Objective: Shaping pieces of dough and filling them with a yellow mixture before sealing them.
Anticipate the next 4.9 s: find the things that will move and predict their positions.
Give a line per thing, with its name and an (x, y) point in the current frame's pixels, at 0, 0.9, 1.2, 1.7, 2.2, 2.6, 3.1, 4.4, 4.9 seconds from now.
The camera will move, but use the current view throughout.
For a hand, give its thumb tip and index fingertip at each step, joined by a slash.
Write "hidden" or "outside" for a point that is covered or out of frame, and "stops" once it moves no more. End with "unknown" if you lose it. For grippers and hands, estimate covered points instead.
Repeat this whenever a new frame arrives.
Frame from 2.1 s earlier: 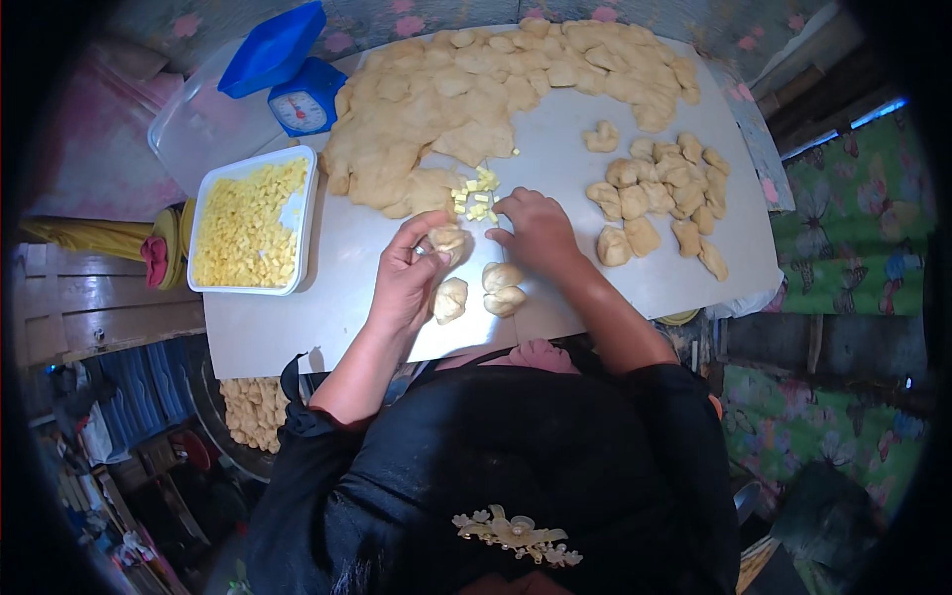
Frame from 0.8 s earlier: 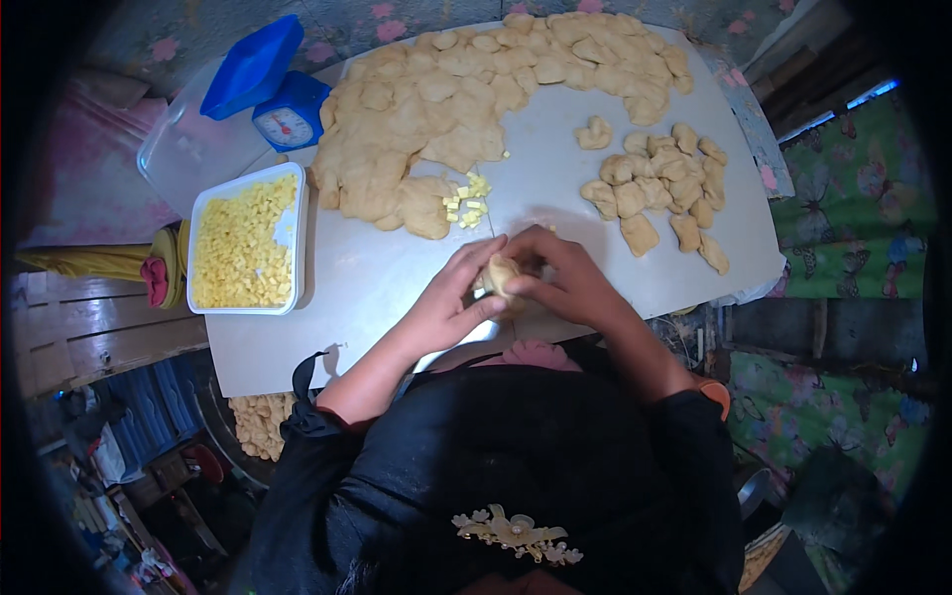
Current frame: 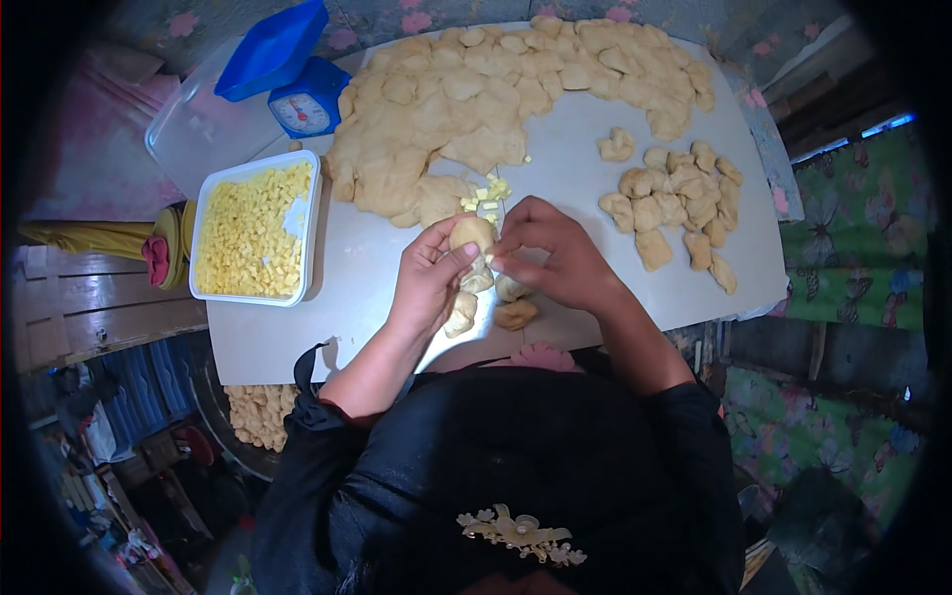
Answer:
dough piece: (472, 235) (493, 235) (499, 258) (551, 295) stops
dough piece: (647, 213) (647, 213) (647, 213) (565, 229) (478, 250) (440, 231) (481, 223) hidden hidden
dough piece: (617, 210) (617, 210) (617, 210) (617, 210) (617, 210) (617, 210) (617, 210) (510, 227) (491, 217)
left hand: (474, 247)/(475, 221) (479, 250)/(486, 226) (495, 269)/(495, 238) (524, 275)/(520, 249) (479, 240)/(492, 227) (438, 246)/(447, 208) (488, 244)/(482, 198) (503, 232)/(507, 206) (485, 241)/(487, 211)
right hand: (502, 259)/(501, 245) (530, 252)/(531, 226) (510, 270)/(513, 235) (621, 229)/(624, 214) (521, 206)/(519, 184) (541, 205)/(532, 190) (500, 235)/(504, 213) (539, 220)/(535, 213) (508, 232)/(512, 212)

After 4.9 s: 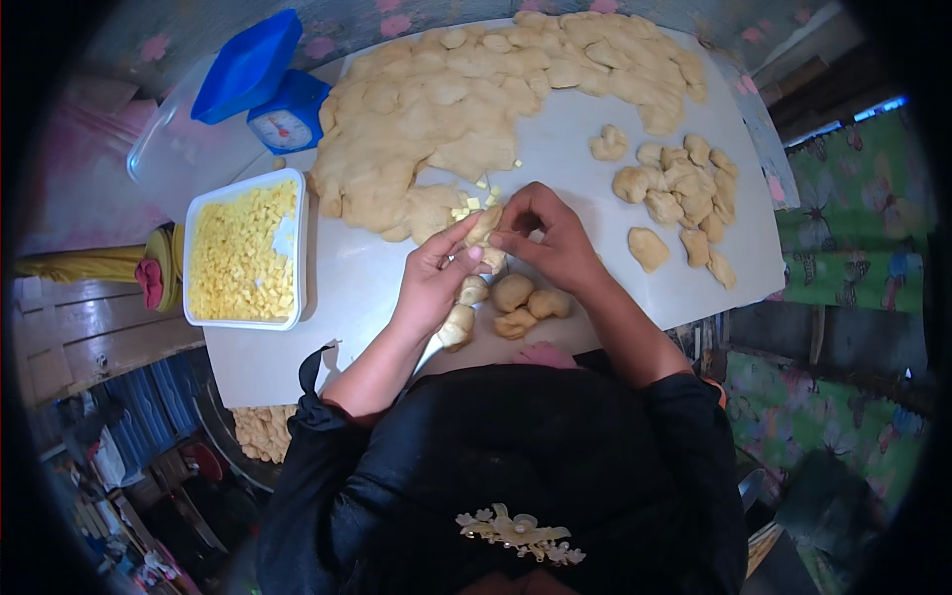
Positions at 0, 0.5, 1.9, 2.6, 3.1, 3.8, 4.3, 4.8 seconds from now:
dough piece: (482, 228) (487, 272) hidden hidden hidden hidden hidden hidden
dough piece: (647, 248) (647, 248) (488, 245) (525, 283) hidden hidden (585, 260) (585, 260)
dough piece: (631, 184) (631, 184) (631, 184) (631, 184) (526, 250) (477, 238) (508, 262) (544, 269)
left hand: (477, 253)/(478, 220) (483, 279)/(494, 268) (484, 261)/(484, 214) (515, 283)/(522, 236) (519, 274)/(518, 226) (477, 256)/(477, 211) (493, 280)/(492, 205) (529, 307)/(535, 269)
right hand: (501, 242)/(503, 222) (578, 264)/(581, 233) (498, 235)/(504, 215) (521, 275)/(526, 260) (554, 228)/(548, 207) (497, 247)/(497, 224) (497, 278)/(508, 254) (596, 152)/(604, 127)

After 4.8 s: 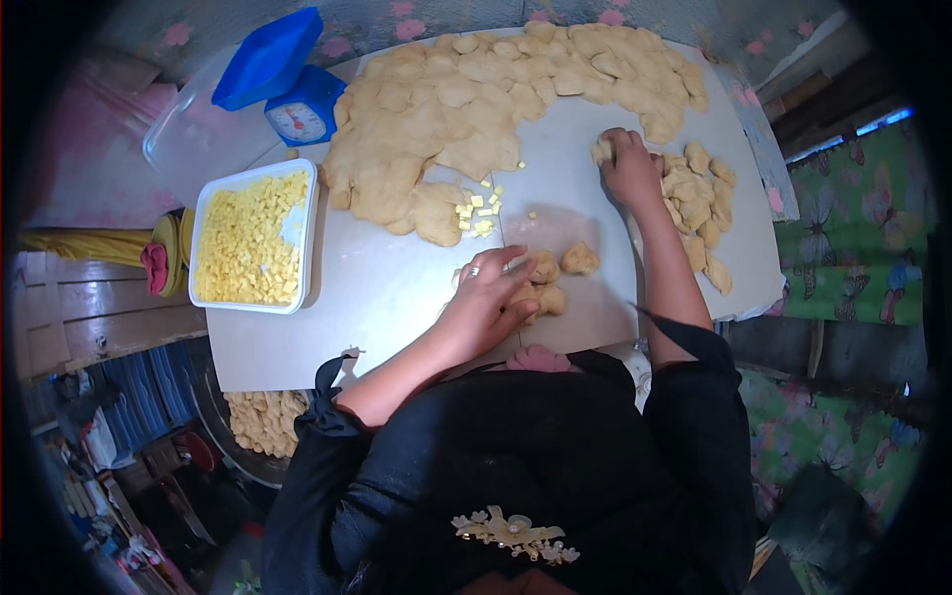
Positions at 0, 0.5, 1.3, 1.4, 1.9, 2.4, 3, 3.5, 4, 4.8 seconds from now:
dough piece: (602, 150) (433, 273) (445, 296) (453, 302) hidden hidden hidden hidden hidden hidden
dough piece: hidden hidden hidden hidden hidden (471, 250) (453, 249) (500, 260) (630, 273) (630, 273)
left hand: (524, 303)/(531, 267) (446, 274)/(435, 228) (460, 289)/(451, 263) (470, 293)/(457, 277) (535, 288)/(526, 265) (473, 264)/(478, 232) (440, 244)/(452, 222) (490, 262)/(483, 208) (536, 294)/(545, 263) (452, 275)/(448, 244)
right hand: (595, 157)/(603, 133) (497, 210)/(496, 199) (475, 305)/(456, 283) (482, 306)/(465, 286) (640, 218)/(643, 196) (520, 224)/(510, 212) (505, 216)/(497, 204) (500, 286)/(501, 265) (634, 201)/(635, 182) (493, 207)/(491, 197)

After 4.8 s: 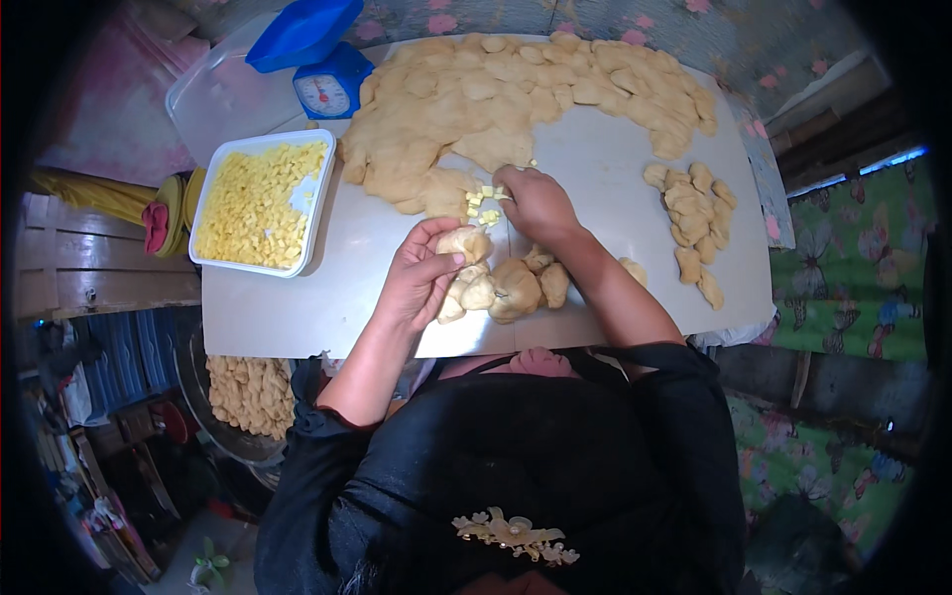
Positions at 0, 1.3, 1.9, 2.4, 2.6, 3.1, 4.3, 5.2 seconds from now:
dough piece: (463, 245) (583, 257) hidden hidden hidden hidden hidden hidden
dough piece: (689, 265) (686, 260) (458, 228) (460, 225) (487, 231) (626, 221) stops
oblong dough piece: (711, 289) (711, 289) (711, 289) (711, 289) (711, 289) (711, 289) (435, 204) (477, 208)
left hand: (460, 255)/(460, 225) (570, 283)/(582, 272) (458, 239)/(440, 215) (457, 228)/(457, 202) (484, 235)/(490, 210) (552, 296)/(555, 267) (421, 208)/(434, 179) (460, 208)/(481, 181)
right hand: (505, 200)/(504, 190) (676, 267)/(690, 251) (508, 196)/(504, 189) (487, 236)/(489, 220) (500, 258)/(501, 238) (653, 251)/(661, 238) (495, 201)/(491, 188) (521, 207)/(524, 183)

